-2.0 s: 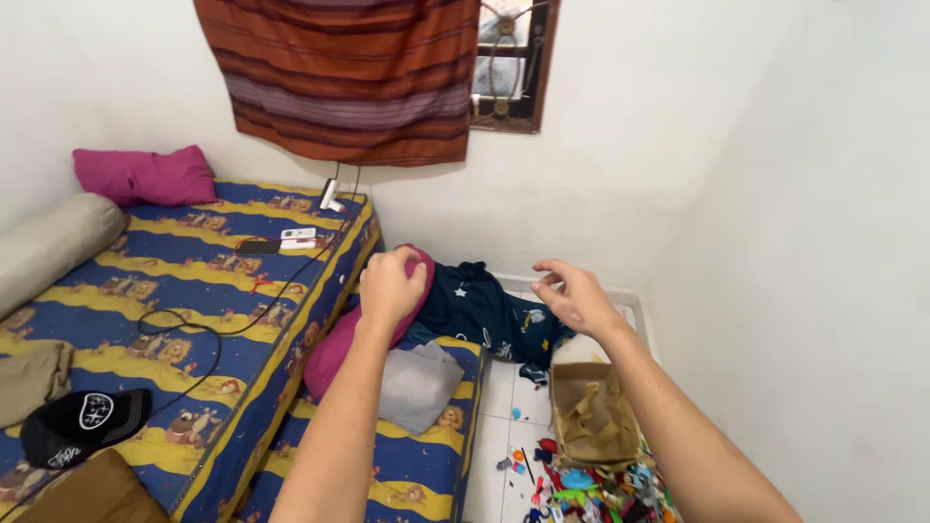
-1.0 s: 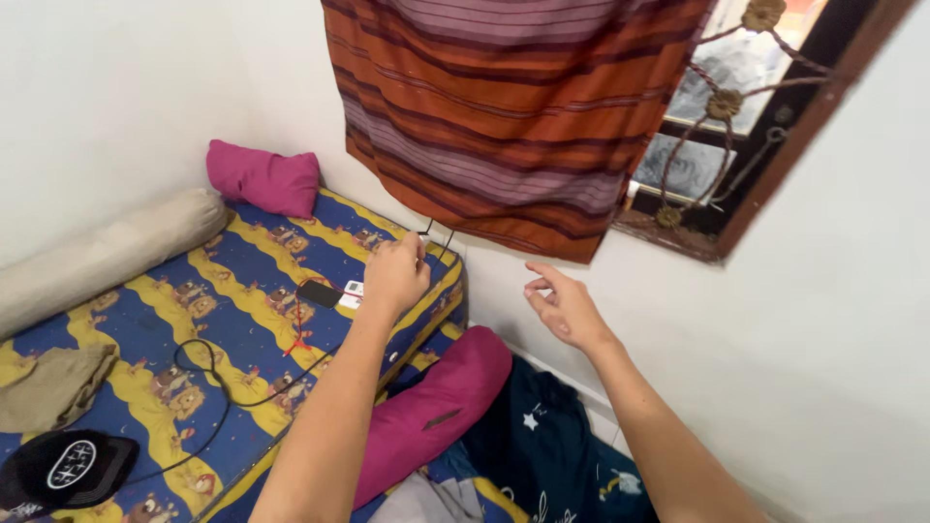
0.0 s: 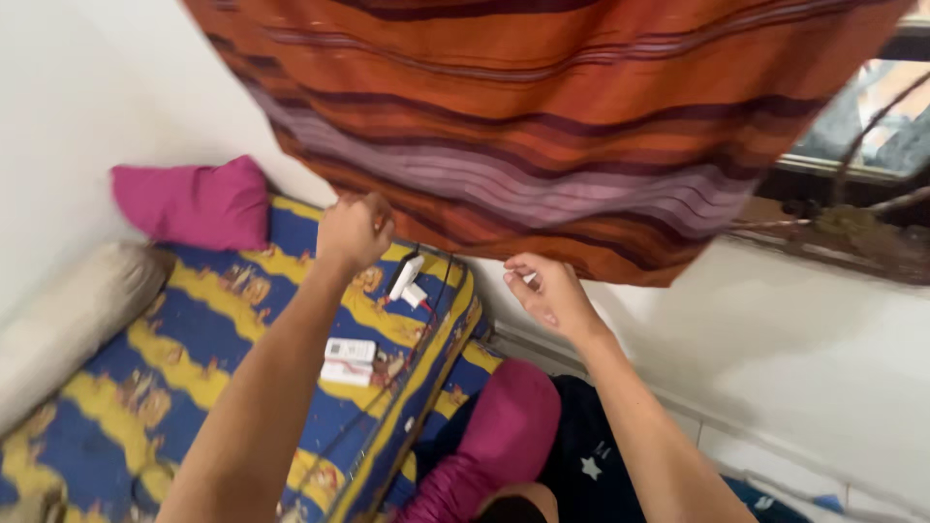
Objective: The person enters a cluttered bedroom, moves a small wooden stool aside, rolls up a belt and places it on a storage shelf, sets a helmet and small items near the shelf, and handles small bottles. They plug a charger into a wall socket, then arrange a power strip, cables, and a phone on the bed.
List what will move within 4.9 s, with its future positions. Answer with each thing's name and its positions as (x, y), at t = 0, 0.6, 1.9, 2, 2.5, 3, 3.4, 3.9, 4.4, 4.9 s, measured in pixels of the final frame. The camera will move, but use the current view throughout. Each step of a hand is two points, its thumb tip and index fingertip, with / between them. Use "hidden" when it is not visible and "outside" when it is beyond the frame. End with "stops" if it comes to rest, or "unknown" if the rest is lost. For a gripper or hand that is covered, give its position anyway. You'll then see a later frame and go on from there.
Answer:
orange and purple striped curtain: (509, 87) (509, 87) (438, 1) outside (468, 12) (463, 15) (447, 29) (402, 29) (391, 40) (391, 40)
white and black power strip: (405, 276) (405, 276) (405, 276) (405, 276) (405, 276) (430, 239) (444, 242) (395, 203) (406, 203) (401, 170)
white charger with red cable: (414, 295) (414, 295) (414, 295) (414, 295) (414, 295) (432, 260) (450, 264) (404, 228) (415, 238) (415, 201)
left hand: (387, 222)/(382, 220) (421, 188)/(401, 192) (382, 108)/(379, 74) (388, 110)/(385, 78) (417, 157)/(413, 141) (417, 142)/(413, 129) (407, 170)/(406, 162) (374, 92)/(377, 96) (350, 127)/(379, 149) (327, 148)/(351, 164)
right hand: (508, 279)/(509, 270) (481, 221)/(487, 222) (397, 102)/(401, 54) (398, 108)/(396, 59) (423, 140)/(431, 118) (433, 128)/(437, 117) (431, 126)/(444, 120) (358, 196)/(389, 173) (343, 182)/(355, 177) (319, 200)/(346, 192)

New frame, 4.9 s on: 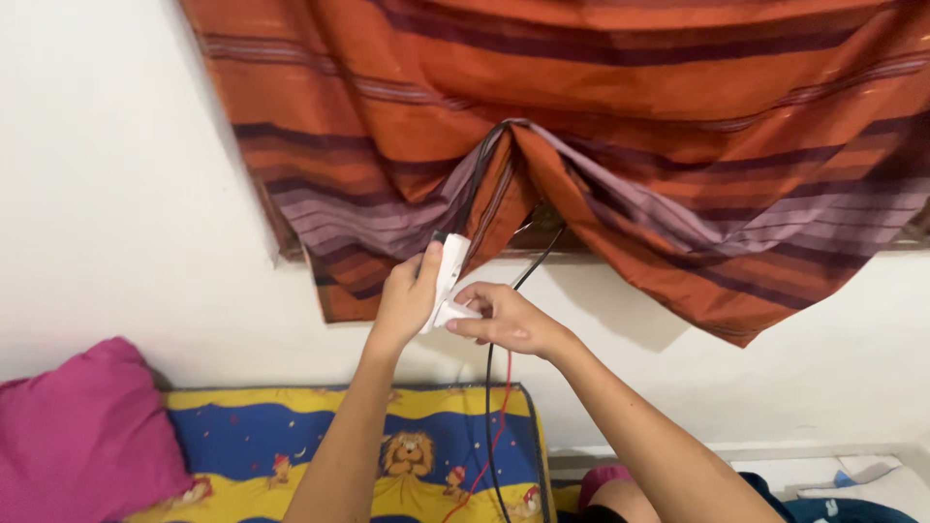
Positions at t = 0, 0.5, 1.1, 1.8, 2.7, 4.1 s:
orange and purple striped curtain: (538, 94) (538, 94) (538, 94) (537, 105) (571, 76) (564, 74)
white and black power strip: (446, 276) (433, 276) (428, 295) (467, 288) (531, 231) (549, 163)
white charger with red cable: (456, 314) (440, 315) (412, 450) hidden hidden hidden
left hand: (438, 246)/(446, 268) (423, 246)/(422, 268) (454, 302)/(430, 285) (495, 260)/(485, 238) (576, 196)/(571, 198) (565, 153)/(556, 158)
right hand: (446, 322)/(454, 307) (424, 329)/(446, 307) (420, 471)/(408, 438) (558, 213)/(564, 179) (600, 194)/(612, 189) (584, 215)/(587, 224)

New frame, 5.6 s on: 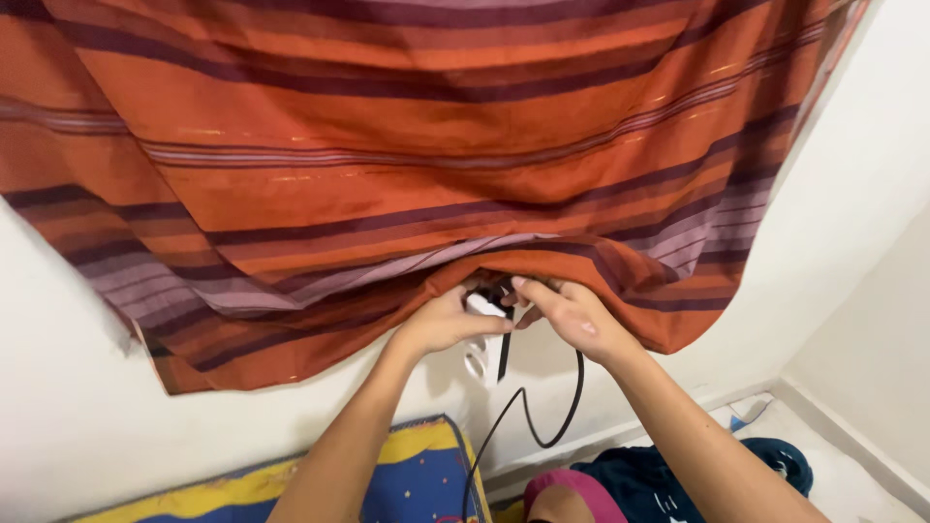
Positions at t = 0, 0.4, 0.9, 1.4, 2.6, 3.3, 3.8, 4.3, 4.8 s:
orange and purple striped curtain: (436, 160) (408, 200) stops
white and black power strip: (487, 341) (340, 476) outside outside stops
left hand: (504, 328)/(508, 295) (367, 426)/(379, 407) outside (303, 433)/(313, 438) outside outside unknown
right hand: (518, 279)/(511, 294) (447, 399)/(453, 404) (373, 457)/(365, 449) (388, 418)/(380, 398) outside unknown

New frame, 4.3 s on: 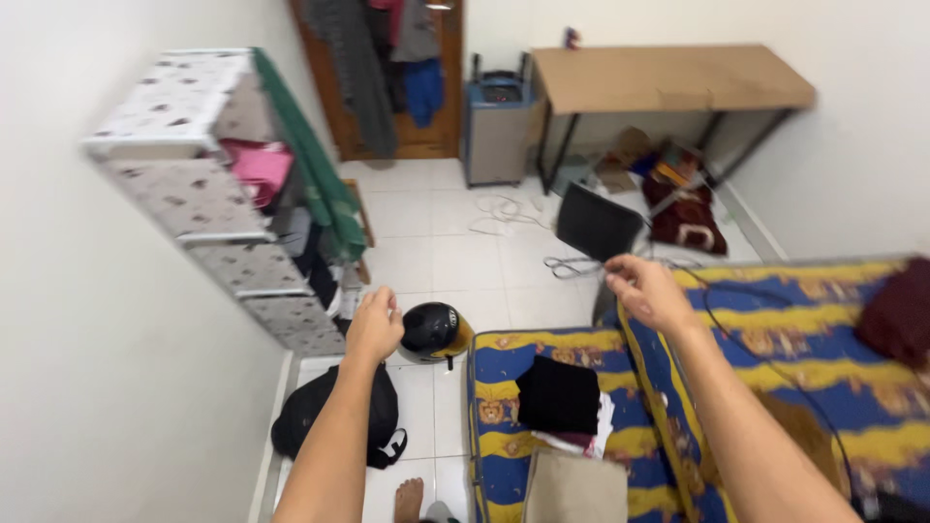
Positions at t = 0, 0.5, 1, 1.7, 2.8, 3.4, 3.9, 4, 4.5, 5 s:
left hand: (396, 308)/(389, 301) (392, 270)/(388, 265) (433, 277)/(431, 271) (678, 478)/(722, 464) outside outside outside outside outside outside
right hand: (607, 277)/(606, 266) (541, 292)/(550, 285) (547, 339)/(560, 336) outside outside outside outside outside outside outside

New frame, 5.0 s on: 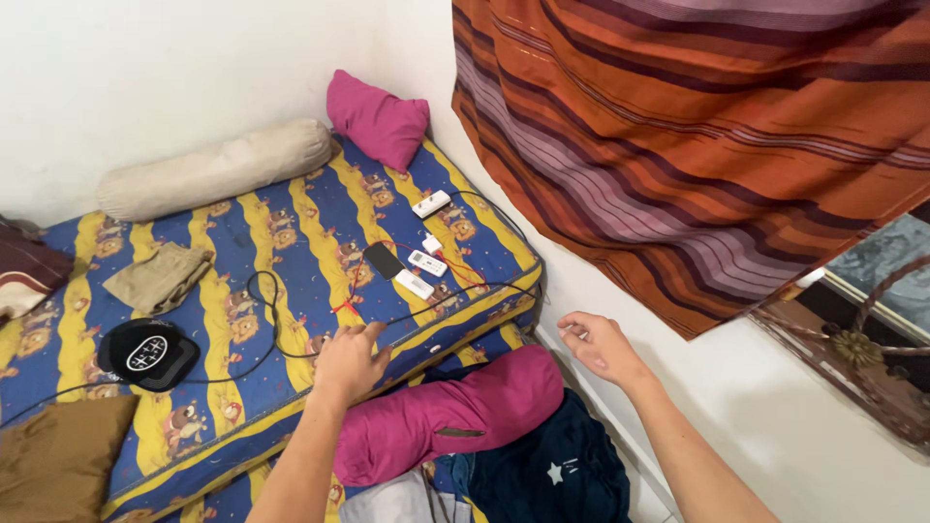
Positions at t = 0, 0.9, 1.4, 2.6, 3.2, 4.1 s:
white remote control: (427, 263) (427, 263) (427, 263) (423, 261) (390, 304) outside
white remote control: (414, 283) (414, 283) (413, 283) (423, 269) (388, 314) outside
left hand: (387, 348)/(379, 324) (418, 344)/(399, 314) (409, 353)/(382, 307) (408, 348)/(382, 307) (346, 301)/(346, 298) outside
right hand: (563, 333)/(560, 325) (483, 340)/(485, 334) (421, 298)/(425, 285) (417, 274)/(424, 254) (376, 322)/(387, 297) outside

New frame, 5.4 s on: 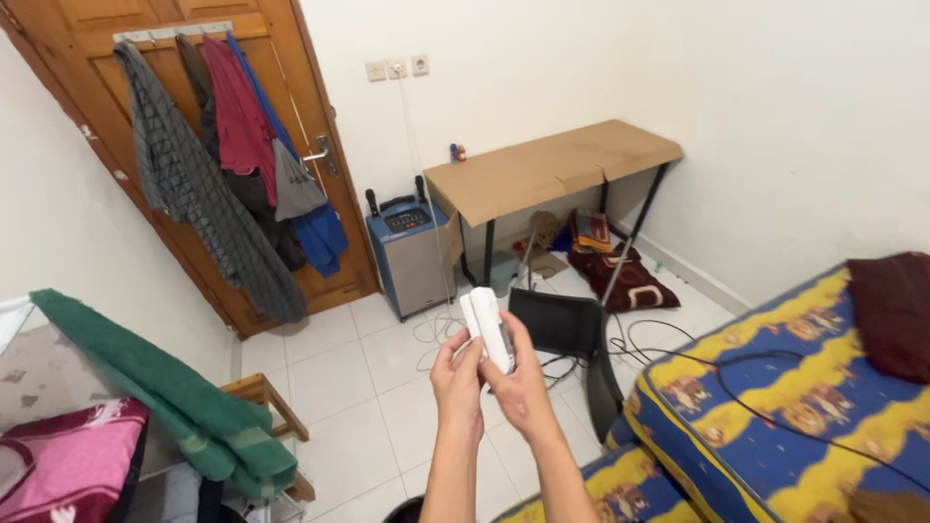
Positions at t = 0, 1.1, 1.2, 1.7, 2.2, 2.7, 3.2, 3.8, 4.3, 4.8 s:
white remote control: (493, 327) (421, 192) (408, 176) (425, 140) (454, 121) (455, 120) (480, 146) (490, 151) (481, 149) (479, 141)
white remote control: (474, 323) (417, 192) (405, 177) (421, 143) (449, 128) (452, 132) (477, 164) (482, 154) (480, 155) hidden
left hand: (474, 340)/(470, 329) (416, 200)/(420, 201) (404, 190)/(408, 191) (420, 150)/(427, 152) (450, 128)/(454, 132) (456, 130)/(454, 136) (479, 163)/(480, 166) (481, 156)/(475, 156) stops
right hand: (481, 359)/(497, 313) (411, 202)/(430, 190) (397, 186)/(414, 174) (418, 144)/(430, 144) (455, 125)/(459, 128) (459, 126)/(462, 132) (482, 153)/(484, 156) (496, 154)/(496, 158) (489, 152)/(487, 156) (482, 147)/(485, 145)

